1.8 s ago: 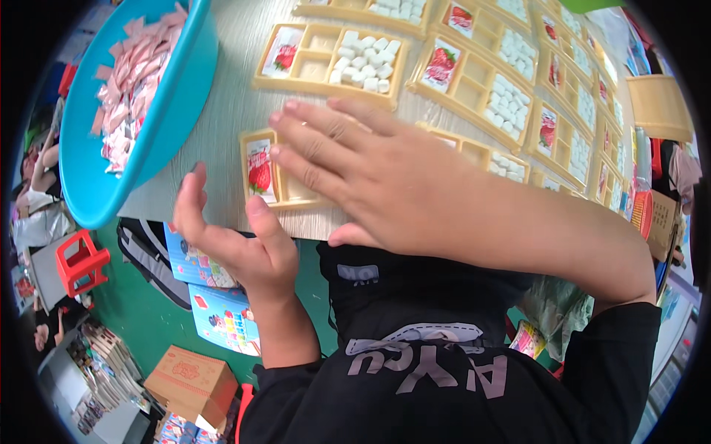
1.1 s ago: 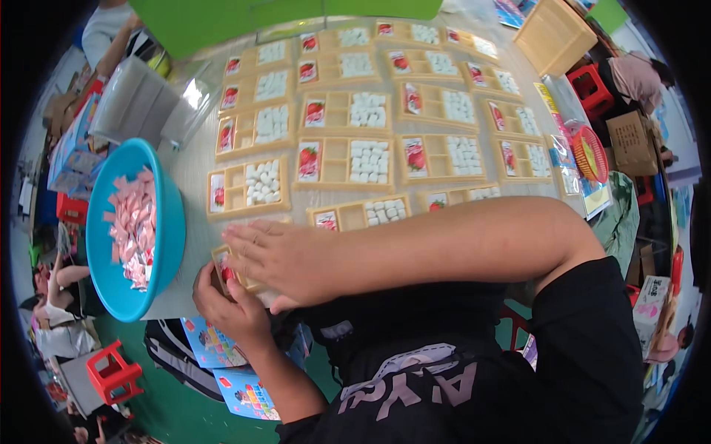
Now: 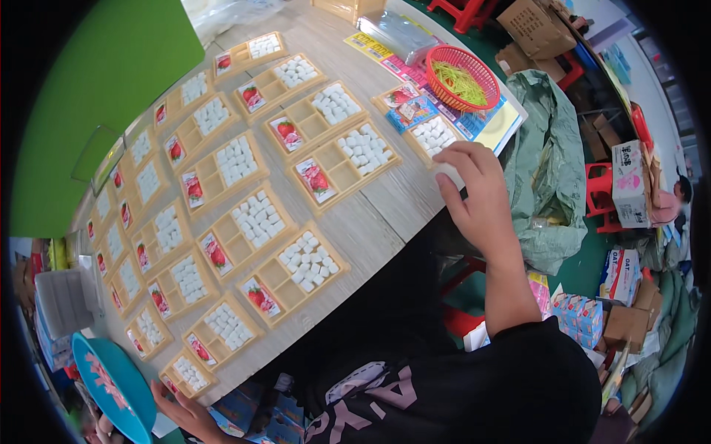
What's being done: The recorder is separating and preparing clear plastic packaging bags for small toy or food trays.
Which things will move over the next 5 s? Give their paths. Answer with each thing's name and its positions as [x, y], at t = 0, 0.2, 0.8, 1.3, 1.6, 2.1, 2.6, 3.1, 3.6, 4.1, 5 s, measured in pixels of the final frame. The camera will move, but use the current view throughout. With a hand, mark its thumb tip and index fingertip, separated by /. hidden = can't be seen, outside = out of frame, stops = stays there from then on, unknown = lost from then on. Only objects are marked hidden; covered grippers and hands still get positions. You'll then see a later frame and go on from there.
stack of clear plastic lids: [398, 37] [398, 37] [398, 37] [390, 37] [387, 35] [256, 103] [224, 369] [222, 384] [194, 406] [178, 418] [177, 405]
clear plastic lid: hidden hidden hidden hidden hidden hidden hidden hidden [167, 353] [90, 220] [105, 208]
left hand: [172, 392]/[152, 383] [165, 392]/[149, 382] [163, 391]/[155, 386] [166, 386]/[163, 381] [168, 386]/[162, 383] [156, 410]/[141, 403] [254, 423]/[205, 324] unknown
right hand: [445, 179]/[443, 160] [442, 172]/[442, 152] [459, 60]/[463, 42] [383, 56]/[400, 27] [387, 55]/[398, 27] [281, 167]/[268, 60] [286, 404]/[181, 336] [283, 441]/[211, 344] [210, 415]/[152, 304] [97, 224]/[81, 205] [103, 212]/[93, 188]

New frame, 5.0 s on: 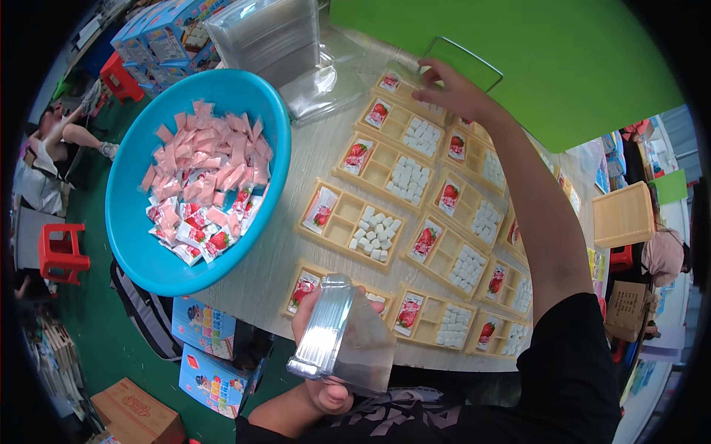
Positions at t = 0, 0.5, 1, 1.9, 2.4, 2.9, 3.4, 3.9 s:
stack of clear plastic lids: [342, 336] [351, 331] [442, 363] [460, 402] [455, 389] [454, 373] [451, 371] [445, 365]
clear plastic lid: [411, 91] [437, 111] [427, 260] [461, 340] [455, 324] [439, 303] [442, 311] [435, 305]
left hand: [340, 396]/[319, 283] [373, 406]/[297, 258] [445, 410]/[471, 313] [449, 430]/[498, 373] [445, 416]/[480, 360] [439, 391]/[475, 343] [432, 384]/[471, 342] [427, 384]/[476, 348]
right hand: [415, 94]/[420, 65] [447, 147]/[423, 71] [478, 342]/[444, 199] [526, 395]/[458, 285] [521, 387]/[439, 287] [493, 375]/[437, 295] [514, 367]/[435, 294] [491, 348]/[459, 300]

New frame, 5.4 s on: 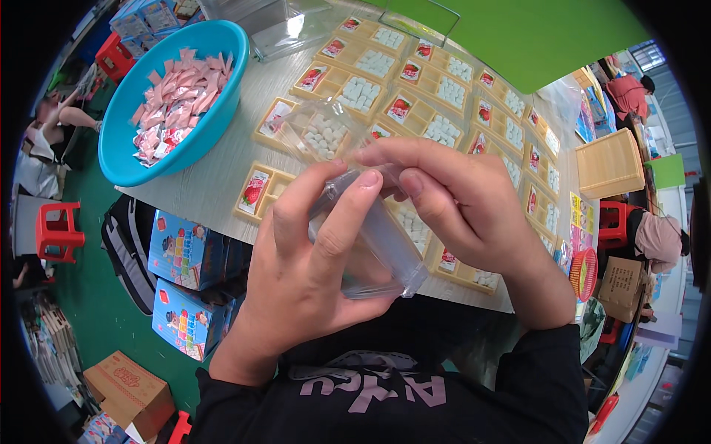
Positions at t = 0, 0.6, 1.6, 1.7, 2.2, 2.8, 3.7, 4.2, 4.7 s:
stack of clear plastic lids: [372, 235] [360, 225] [301, 245] [301, 238] [246, 213] [224, 193] [269, 185] [292, 195] [263, 182]
clear plastic lid: [333, 139] [333, 142] [324, 180] [327, 171] [377, 66] [377, 35] stops
clear plastic lid: hidden hidden hidden hidden hidden hidden [288, 164] [461, 61] [444, 65]
left hand: [377, 279]/[370, 175] [391, 280]/[338, 158] [318, 256]/[247, 148] [315, 258]/[259, 144] [233, 228]/[224, 144] [202, 215]/[198, 156] [273, 202]/[213, 139] [288, 203]/[228, 135] [248, 188]/[209, 137]
right hand: [408, 178]/[373, 154] [404, 194]/[371, 144] [347, 245]/[335, 163] [345, 269]/[328, 146] [352, 106]/[364, 38] [372, 44]/[390, 21] [316, 232]/[299, 143] [455, 79]/[463, 48] [456, 82]/[451, 59]

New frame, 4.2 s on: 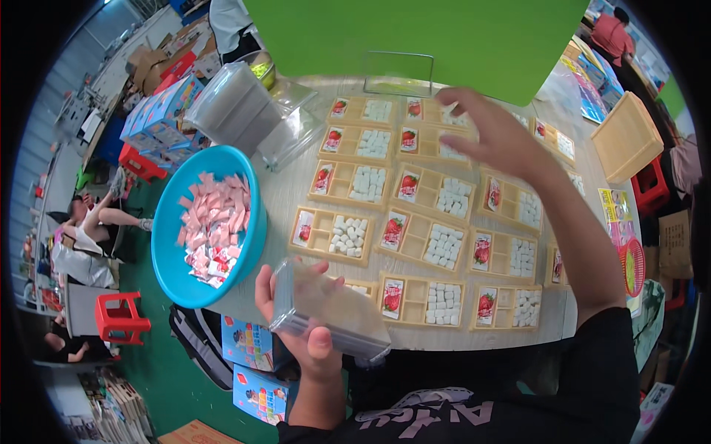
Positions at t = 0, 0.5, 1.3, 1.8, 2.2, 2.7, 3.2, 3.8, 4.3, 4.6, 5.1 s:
stack of clear plastic lids: [325, 311] [302, 301] [363, 323] [402, 334] [405, 330] [400, 328] [393, 331] [419, 336] [443, 345] [445, 341] [456, 345]
left hand: [320, 330]/[264, 264] [289, 319]/[249, 263] [362, 352]/[299, 272] [423, 371]/[333, 280] [422, 359]/[342, 273] [418, 351]/[348, 267] [406, 344]/[349, 270] [448, 367]/[394, 294] [461, 375]/[431, 314] [458, 369]/[433, 306] [479, 372]/[432, 302]
right hand: [445, 141]/[443, 101] [455, 126]/[442, 103] [420, 306]/[389, 263] [433, 370]/[400, 300] [430, 362]/[401, 288] [429, 355]/[405, 286] [422, 364]/[410, 295] [443, 371]/[432, 324] [450, 381]/[462, 332] [455, 377]/[467, 328] [461, 386]/[474, 333]

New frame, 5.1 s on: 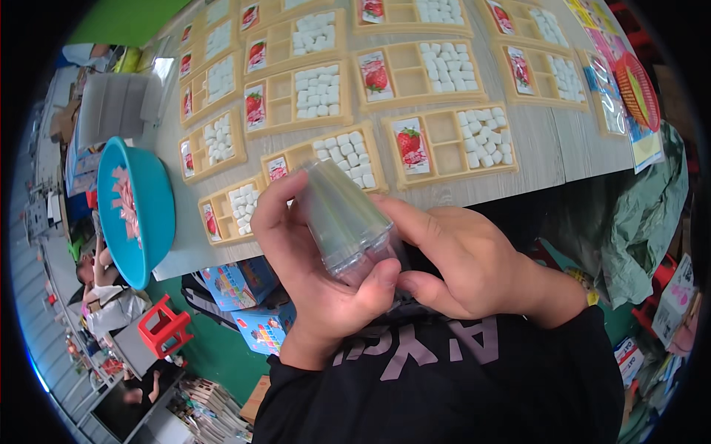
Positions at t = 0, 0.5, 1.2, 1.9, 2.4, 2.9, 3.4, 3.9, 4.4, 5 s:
stack of clear plastic lids: [349, 222] [368, 219] [358, 220] [355, 218] [364, 213] [365, 212] [361, 210] [345, 212] [357, 219] [349, 221]
left hand: [397, 262]/[288, 173] [414, 252]/[301, 166] [405, 262]/[299, 161] [402, 261]/[300, 160] [413, 250]/[306, 155] [417, 250]/[308, 157] [412, 239]/[300, 154] [397, 249]/[308, 151] [405, 245]/[325, 152] [392, 245]/[311, 155]
right hand: [402, 281]/[377, 196] [429, 257]/[412, 189] [411, 270]/[394, 203] [402, 274]/[388, 210] [417, 263]/[401, 200] [416, 266]/[401, 204] [419, 245]/[403, 181] [422, 249]/[398, 186] [406, 254]/[392, 187] [407, 259]/[389, 188]

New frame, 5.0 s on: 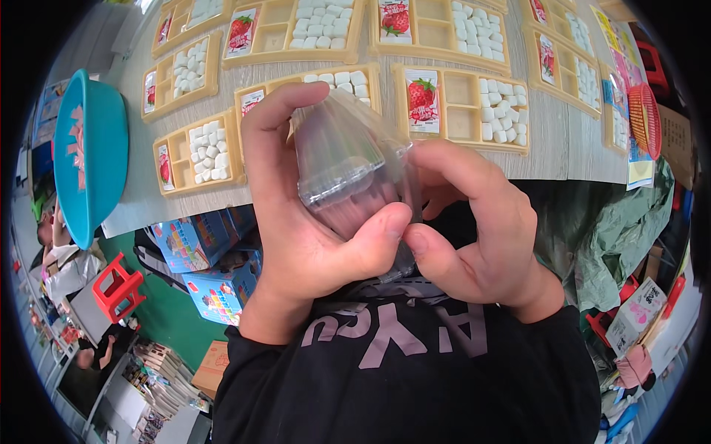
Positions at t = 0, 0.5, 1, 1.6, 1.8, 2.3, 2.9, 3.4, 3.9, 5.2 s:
stack of clear plastic lids: [347, 172] [344, 165] [352, 167] [357, 174] [359, 175] [357, 177] [366, 184] [352, 217] [330, 190] [259, 205]
clear plastic lid: [394, 161] [390, 168] [398, 172] [404, 172] [404, 173] [406, 176] [412, 178] [393, 205] [370, 185] outside
left hand: [407, 210]/[304, 86] [402, 203]/[307, 87] [406, 203]/[322, 90] [415, 207]/[314, 88] [415, 212]/[313, 90] [411, 211]/[314, 96] [416, 222]/[330, 98] [385, 269]/[320, 112] [366, 241]/[316, 117] [280, 262]/[259, 129]
right hand: [408, 231]/[407, 137] [403, 229]/[403, 141] [416, 227]/[417, 143] [417, 229]/[419, 145] [418, 228]/[417, 147] [425, 223]/[421, 149] [425, 215]/[424, 133] [405, 257]/[412, 143] [369, 253]/[373, 166] unknown

